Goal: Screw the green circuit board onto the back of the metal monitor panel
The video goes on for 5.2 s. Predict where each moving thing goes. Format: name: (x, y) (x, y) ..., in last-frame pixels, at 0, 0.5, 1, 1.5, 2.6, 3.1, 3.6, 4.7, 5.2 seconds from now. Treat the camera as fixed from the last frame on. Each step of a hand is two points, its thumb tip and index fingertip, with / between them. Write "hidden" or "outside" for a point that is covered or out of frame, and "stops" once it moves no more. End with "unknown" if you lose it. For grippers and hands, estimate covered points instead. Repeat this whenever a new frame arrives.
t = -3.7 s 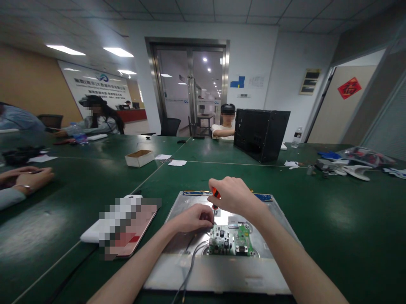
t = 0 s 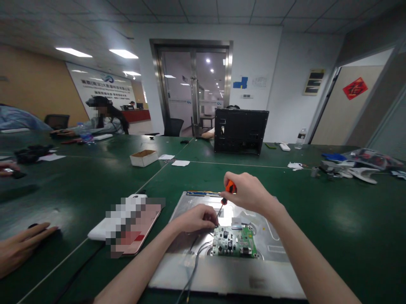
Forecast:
orange and black screwdriver: (227, 195) (252, 199) (250, 200) (251, 199) (246, 201) (245, 201) (235, 197) (238, 201) (225, 218)
left hand: (214, 229)/(217, 228) (215, 215)/(216, 215) (218, 217)/(219, 218) (209, 215)/(214, 219) (212, 252)/(217, 254) (212, 251)/(217, 258) (213, 251)/(218, 258) (210, 254)/(213, 248) (209, 254)/(214, 249)
right hand: (223, 195)/(227, 189) (252, 196)/(257, 201) (250, 196)/(256, 202) (252, 196)/(257, 201) (247, 199)/(253, 204) (245, 198)/(251, 202) (236, 185)/(241, 189) (234, 189)/(241, 189) (216, 210)/(222, 213)

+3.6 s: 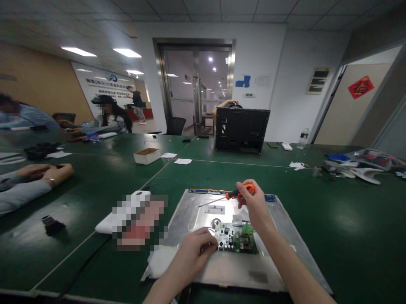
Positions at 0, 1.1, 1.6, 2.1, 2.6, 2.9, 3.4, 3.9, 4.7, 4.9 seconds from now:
orange and black screwdriver: (235, 194) (238, 198) (226, 214) (224, 215) (220, 215) (218, 214) (216, 219) stops
left hand: (214, 245)/(218, 252) (211, 248)/(214, 243) stops
right hand: (237, 182)/(242, 186) (235, 186)/(242, 186) (217, 206)/(223, 209) (214, 209)/(220, 209) (211, 218)/(212, 204) (212, 216)/(210, 204) (215, 219)/(213, 213) (218, 219)/(217, 213) (214, 220)/(217, 214) (218, 223)/(216, 216)

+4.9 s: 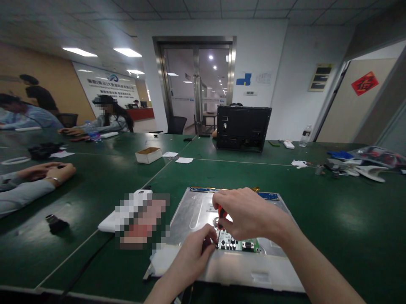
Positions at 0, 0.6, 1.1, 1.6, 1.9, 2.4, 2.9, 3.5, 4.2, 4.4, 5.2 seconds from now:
right hand: (220, 222)/(219, 214) (221, 222)/(219, 215) (221, 222)/(219, 214) (219, 221)/(221, 214) (214, 218)/(220, 213) (215, 216)/(220, 210) (212, 219)/(220, 212) (215, 224)/(220, 215) (221, 223)/(219, 215) (215, 218)/(220, 213) (226, 223)/(220, 215)

